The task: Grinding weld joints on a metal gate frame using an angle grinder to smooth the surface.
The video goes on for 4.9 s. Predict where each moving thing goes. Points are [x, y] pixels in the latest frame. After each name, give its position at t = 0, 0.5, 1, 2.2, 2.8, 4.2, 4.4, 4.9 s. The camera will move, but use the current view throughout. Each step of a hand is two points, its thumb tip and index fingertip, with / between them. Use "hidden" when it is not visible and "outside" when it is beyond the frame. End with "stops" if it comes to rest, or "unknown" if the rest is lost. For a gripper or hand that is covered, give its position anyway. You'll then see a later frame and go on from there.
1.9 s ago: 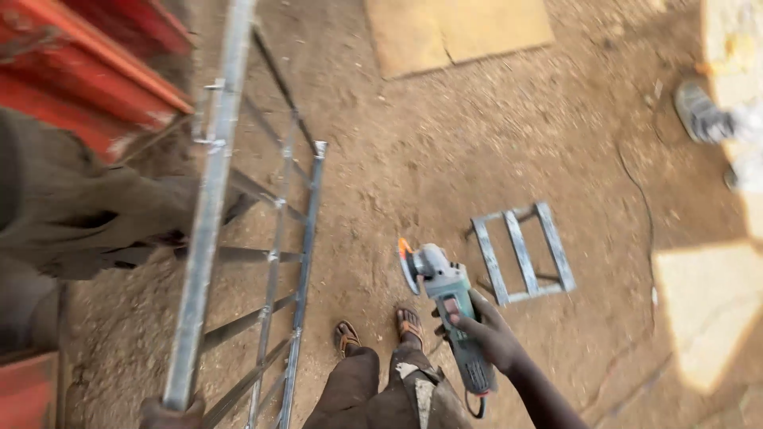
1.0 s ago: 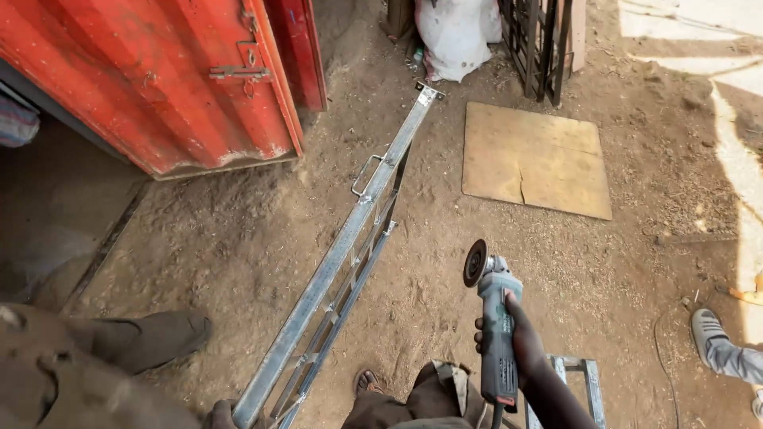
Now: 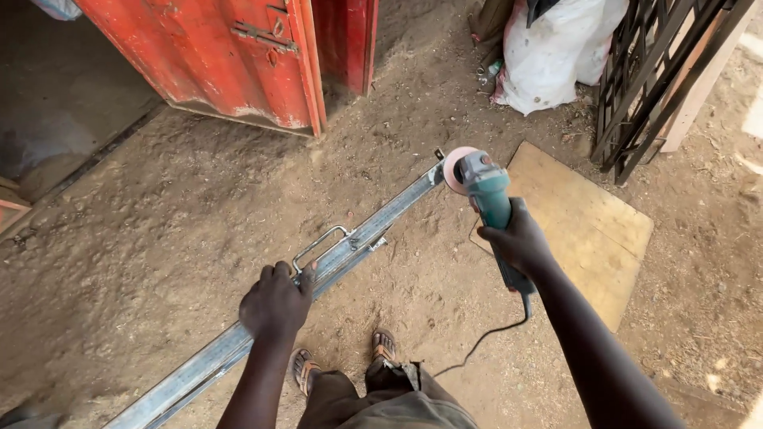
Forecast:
teal angle grinder: [492, 209] [480, 191] [481, 185] [458, 182] [410, 216] [493, 186] [456, 189] [427, 203]
steel gate frame: [244, 340] [243, 338] [237, 335] [232, 335] [236, 333] [229, 336] [228, 338] [220, 341]
left hand: [310, 272]/[288, 277] [307, 262]/[284, 272] [307, 257]/[282, 270] [306, 253]/[281, 270] [288, 251]/[279, 267] stops
right hand: [476, 235]/[501, 211] [469, 215]/[487, 189] [471, 209]/[492, 186] [455, 209]/[470, 179] [420, 249]/[424, 212] [483, 213]/[503, 189] [454, 218]/[470, 191] [429, 235]/[441, 205]

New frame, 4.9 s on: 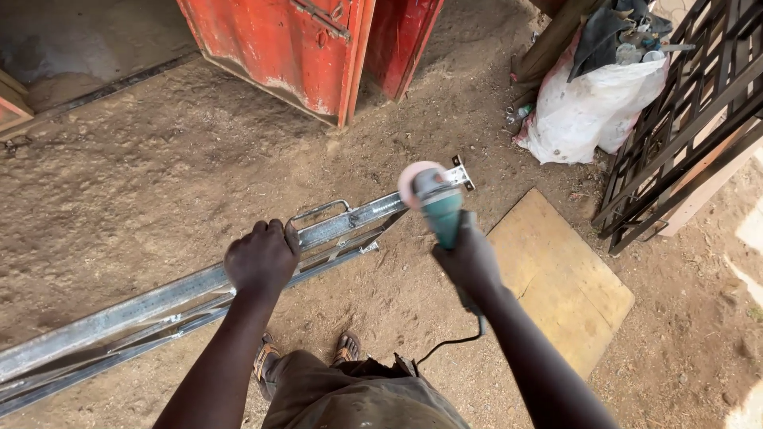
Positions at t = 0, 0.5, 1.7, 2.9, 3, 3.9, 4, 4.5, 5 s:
teal angle grinder: [444, 219] [397, 231] [385, 261] [392, 214] [390, 215] [391, 217] [389, 216] [426, 212] [437, 216]
steel gate frame: [200, 300] [183, 308] [161, 303] [163, 303] [161, 302] [162, 301] [162, 303] [169, 303] [184, 299]
left hand: [292, 225]/[278, 240] [281, 222]/[276, 236] [262, 204]/[260, 213] [265, 205]/[263, 215] [265, 205]/[263, 214] [265, 203]/[263, 212] [265, 202]/[262, 212] [265, 207]/[262, 216] [267, 209]/[263, 219]
right hand: [438, 251]/[456, 225] [399, 265]/[413, 231] [385, 294]/[398, 258] [397, 246]/[411, 210] [399, 246]/[408, 210] [400, 249]/[409, 210] [400, 248]/[408, 210] [428, 246]/[445, 213] [435, 249]/[454, 216]

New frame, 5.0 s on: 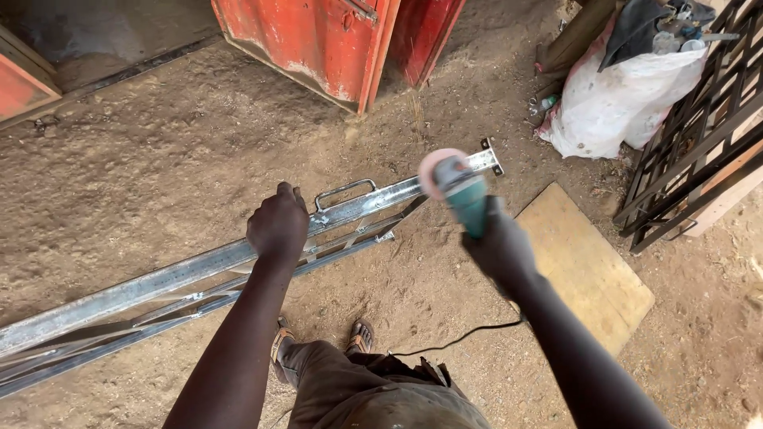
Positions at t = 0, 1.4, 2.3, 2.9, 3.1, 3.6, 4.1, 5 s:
teal angle grinder: [469, 204] [371, 239] [344, 274] [419, 240] [414, 239] [415, 242] [419, 246] [368, 263]
steel gate frame: [215, 279] [96, 335] [104, 322] [113, 324] [113, 325] [107, 331] stops
left hand: [296, 192]/[291, 202] [208, 262]/[222, 259] [211, 256]/[222, 258] [218, 265]/[224, 264] [218, 266]/[224, 266] [217, 268]/[224, 266] [220, 267]/[224, 267] [215, 262]/[222, 265]
right hand: [466, 238]/[486, 205] [355, 270]/[388, 252] [336, 316]/[366, 282] [406, 279]/[438, 249] [410, 276]/[434, 242] [415, 283]/[437, 248] [418, 284]/[439, 251] [363, 303]/[388, 263]

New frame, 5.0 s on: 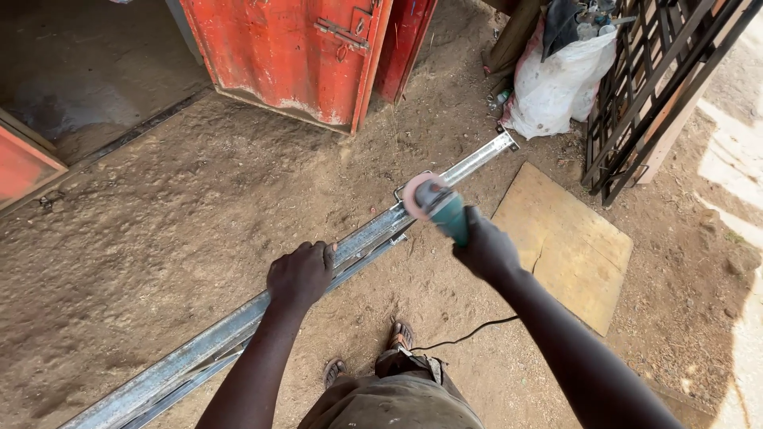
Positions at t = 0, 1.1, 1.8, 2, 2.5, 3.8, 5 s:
teal angle grinder: [449, 219] [434, 213] [425, 212] [446, 198] [336, 241] [234, 278] [205, 329]
steel gate frame: [250, 324] [233, 322] [221, 320] [225, 315] [234, 304] [122, 352] [92, 389]
left hand: [329, 247]/[324, 255] [185, 286]/[187, 315] [175, 285]/[177, 309] [174, 285]/[176, 308] [173, 279]/[170, 305] [57, 318]/[81, 337] outside
right hand: [455, 250]/[465, 216] [427, 240]/[447, 216] [419, 241]/[437, 215] [435, 222]/[457, 200] [352, 274]/[354, 235] [238, 320]/[255, 277] [210, 374]/[227, 319]

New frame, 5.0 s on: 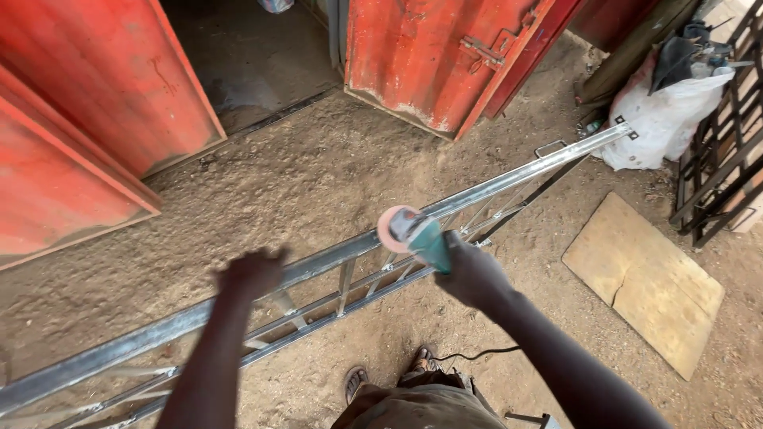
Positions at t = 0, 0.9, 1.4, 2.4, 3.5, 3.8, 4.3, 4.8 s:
teal angle grinder: [430, 245] [351, 294] [462, 290] [399, 309] [204, 406] outside outside outside
steel gate frame: [340, 276] [323, 292] [335, 317] [274, 324] [197, 350] [147, 393] [100, 386] [3, 321]
left hand: [291, 243]/[268, 260] [169, 298]/[164, 316] [183, 333]/[179, 353] [177, 321]/[183, 333] outside outside outside outside
right hand: [436, 278]/[444, 242] [368, 326]/[366, 285] [450, 319]/[477, 294] [379, 334]/[416, 304] outside/[224, 397] outside outside outside

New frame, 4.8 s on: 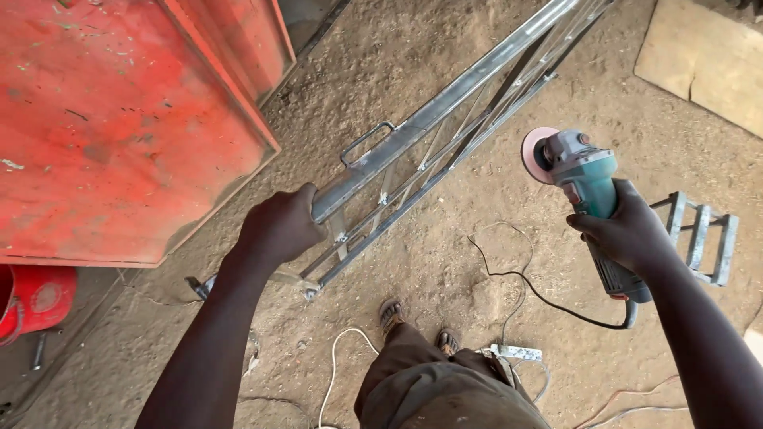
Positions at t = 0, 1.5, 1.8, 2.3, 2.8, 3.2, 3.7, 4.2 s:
teal angle grinder: [594, 200] [502, 71] [477, 88] [474, 91] [433, 105] [338, 156] [370, 116] [376, 100]
steel gate frame: [447, 133] [452, 91] [436, 95] [407, 98] [381, 104] [396, 103] [401, 104] [395, 104]
left hand: [325, 234]/[311, 208] [216, 238]/[156, 203] [210, 241]/[183, 220] [209, 229]/[175, 215] [137, 207]/[124, 195] [149, 201]/[171, 201] [158, 191]/[183, 186] [158, 186]/[185, 181]
right hand: [572, 221]/[595, 203] [498, 98]/[517, 74] [475, 118]/[489, 83] [460, 119]/[489, 91] [427, 137]/[446, 110] [346, 199]/[359, 151] [364, 154]/[389, 118] [371, 135]/[395, 103]

